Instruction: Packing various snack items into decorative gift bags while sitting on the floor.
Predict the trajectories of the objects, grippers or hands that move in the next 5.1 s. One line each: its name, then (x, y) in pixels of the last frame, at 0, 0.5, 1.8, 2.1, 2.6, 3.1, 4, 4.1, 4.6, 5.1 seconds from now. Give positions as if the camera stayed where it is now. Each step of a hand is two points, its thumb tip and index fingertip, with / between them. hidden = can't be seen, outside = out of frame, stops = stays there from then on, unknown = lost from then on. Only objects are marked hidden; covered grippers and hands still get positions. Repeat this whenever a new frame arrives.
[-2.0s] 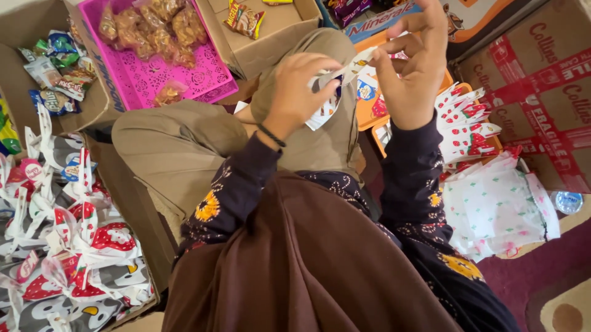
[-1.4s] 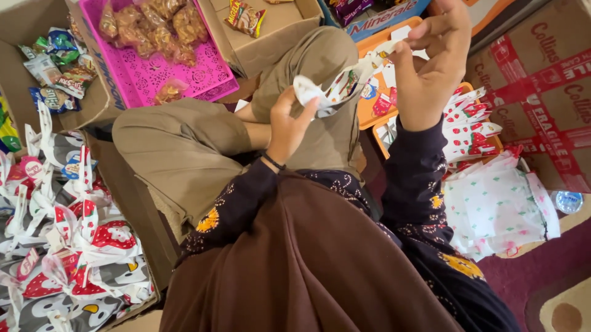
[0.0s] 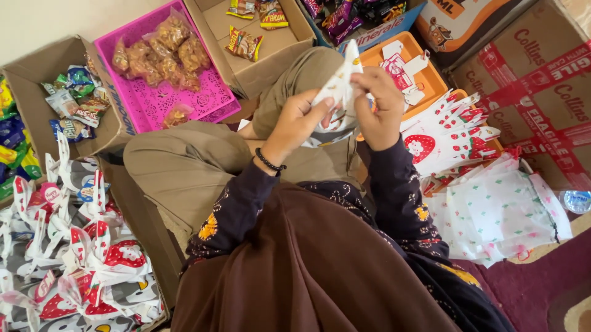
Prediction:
grey penguin gift bag: (332, 113) (330, 118) (307, 107) (284, 97) (161, 149) (30, 318) hidden hidden hidden hidden
strawberry print gift bag: (436, 142) (436, 142) (436, 142) (436, 142) (436, 142) (436, 142) (436, 142) (436, 142) (436, 142) (415, 144)
left hand: (334, 100)/(332, 117) (321, 92)/(329, 70) (259, 82)/(255, 64) (301, 117)/(256, 73) (179, 157)/(128, 154) (44, 311)/outside (112, 190)/(71, 192) (142, 156)/(112, 149) (173, 137)/(155, 129) (160, 148)/(148, 143)
right hand: (355, 90)/(345, 80) (362, 93)/(366, 63) (328, 115)/(336, 92) (294, 105)/(311, 85) (311, 101)/(321, 87) (319, 100)/(324, 89) (326, 99)/(333, 89) (323, 106)/(330, 93) (360, 111)/(374, 93) (419, 143)/(433, 138)

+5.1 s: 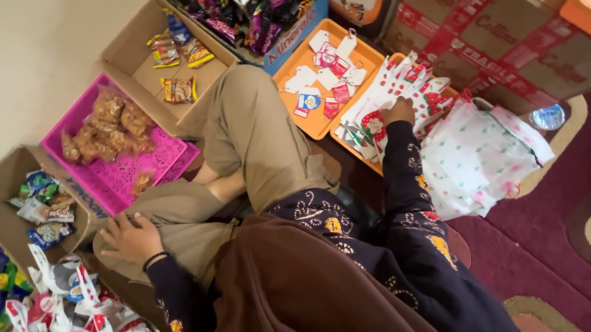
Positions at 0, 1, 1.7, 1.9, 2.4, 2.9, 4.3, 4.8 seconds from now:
strawberry print gift bag: (380, 115) (332, 97) (204, 146) (151, 138) (94, 159) (91, 160) (12, 190) outside
clear bag of brown crackers: (143, 183) (143, 183) (143, 183) (143, 183) (143, 183) (143, 183) (146, 142) (59, 128)
left hand: (138, 216)/(125, 215) (181, 178)/(171, 164) (190, 151)/(202, 153) (142, 148)/(115, 139) (100, 166)/(102, 163) (119, 159)/(124, 157) (79, 210)/(41, 190) (68, 171)/(4, 149)
right hand: (386, 112)/(398, 101) (343, 101)/(345, 80) (246, 129)/(235, 116) (204, 129)/(201, 114) (160, 142)/(155, 137) (114, 142)/(113, 124) (143, 146)/(143, 135) (100, 127)/(75, 101)

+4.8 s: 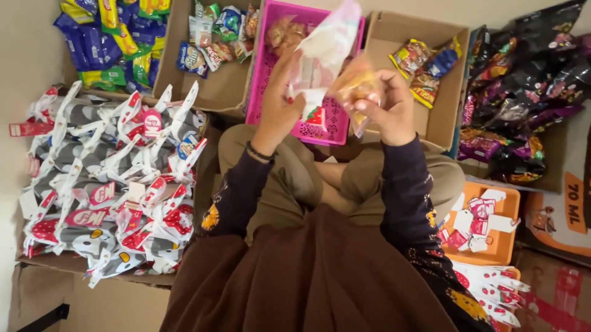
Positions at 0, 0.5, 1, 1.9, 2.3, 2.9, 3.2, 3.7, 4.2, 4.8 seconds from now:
strawberry print gift bag: (319, 69) (353, 65) (344, 69) (302, 79) (318, 52) (315, 59) (316, 54) (317, 44) (310, 56) (275, 60)
clear bag of brown crackers: (356, 89) (351, 75) (340, 80) (297, 81) (318, 54) (315, 62) (314, 57) (315, 48) hidden hidden
small orange and white snack packet: hidden hidden hidden hidden hidden hidden (237, 19) (233, 8) (271, 65) (254, 78)
left hand: (298, 97)/(301, 51) (325, 104)/(337, 50) (327, 102)/(341, 49) (262, 60)/(269, 50) (245, 16)/(229, 24) (243, 17)/(235, 28) (234, 13)/(219, 30) (237, 13)/(224, 8) (282, 74)/(265, 39) (266, 82)/(254, 60)
right hand: (359, 105)/(373, 77) (350, 102)/(368, 63) (341, 98)/(353, 63) (344, 49)/(338, 53) (351, 46)/(351, 37) (346, 48)/(348, 41) (350, 45)/(353, 39) (347, 26)/(350, 23) (320, 37)/(315, 27) (279, 96)/(261, 84)

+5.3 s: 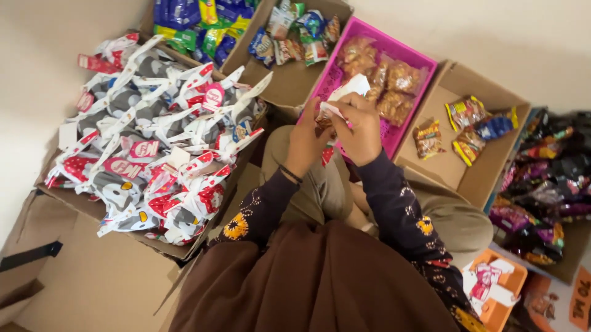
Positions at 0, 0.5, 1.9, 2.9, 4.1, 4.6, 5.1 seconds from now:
strawberry print gift bag: (340, 106) (324, 98) (369, 114) (426, 158) (444, 183) (499, 237) (475, 260)
small orange and white snack packet: (324, 118) (322, 98) (369, 114) hidden hidden hidden hidden
blue snack packet: hidden hidden (343, 83) (410, 161) (457, 188) hidden hidden
left hand: (333, 130)/(317, 99) (294, 82)/(274, 57) (332, 81)/(328, 65) (415, 176)/(412, 149) (420, 192)/(430, 147) (459, 252)/(485, 206) (476, 265)/(475, 254)
right hand: (330, 110)/(325, 101) (348, 80)/(343, 77) (418, 90)/(414, 94) (473, 156)/(465, 145) (521, 203)/(518, 187) (511, 252)/(505, 250) (505, 276)/(515, 268)

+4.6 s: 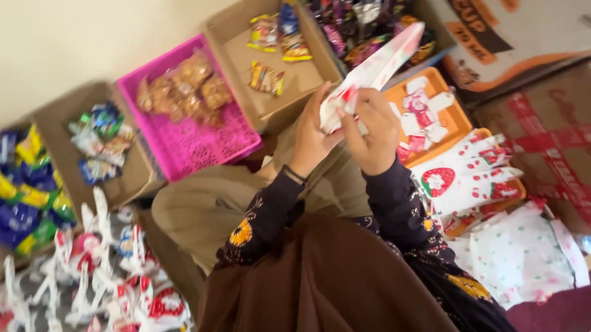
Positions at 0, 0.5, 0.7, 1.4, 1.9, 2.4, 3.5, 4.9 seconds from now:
strawberry print gift bag: (349, 97) (366, 124) (371, 129) (376, 133) (370, 138) (358, 130) (355, 130) (368, 133)
blue and white gift tag: hidden hidden hidden hidden hidden (380, 131) (451, 101) hidden
left hand: (357, 129)/(330, 84) (368, 127)/(365, 119) (364, 120)/(365, 125) (374, 124)/(366, 133) (358, 111)/(361, 107) (339, 105)/(342, 101) (340, 113)/(345, 109) (361, 129)/(366, 126)
right hand: (345, 105)/(346, 107) (390, 112)/(391, 98) (398, 116)/(403, 96) (423, 109)/(409, 106) (433, 108)/(418, 105) (378, 135)/(394, 125) (437, 116)/(465, 92) (452, 66)/(471, 51)

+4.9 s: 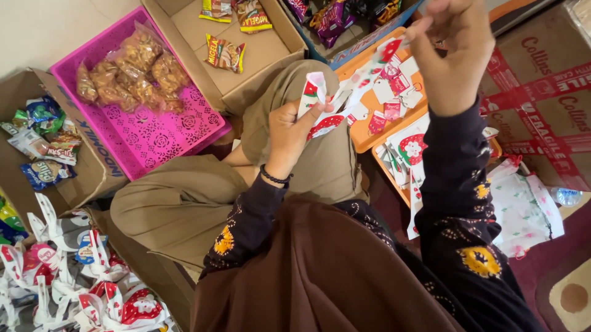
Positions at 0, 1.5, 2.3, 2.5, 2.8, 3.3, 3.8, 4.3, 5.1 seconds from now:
strawberry print gift bag: (328, 113) (329, 99) (324, 101) (323, 107) (317, 77) (314, 90) (206, 118) (75, 321) outside
blue and white gift tag: hidden hidden hidden hidden (364, 60) (316, 60) (207, 87) hidden hidden
left hand: (320, 108)/(326, 104) (325, 100)/(331, 106) (317, 87)/(327, 67) (315, 82)/(318, 74) (277, 70)/(282, 64) (334, 114)/(255, 47) (234, 122)/(174, 98) (93, 301)/outside (35, 312)/outside
right hand: (412, 28)/(431, 10) (339, 88)/(337, 62) (340, 97)/(333, 86) (351, 89)/(337, 81) (387, 80)/(378, 82) (349, 92)/(343, 89) (309, 84)/(317, 59) (311, 91)/(315, 74) (299, 97)/(299, 78)

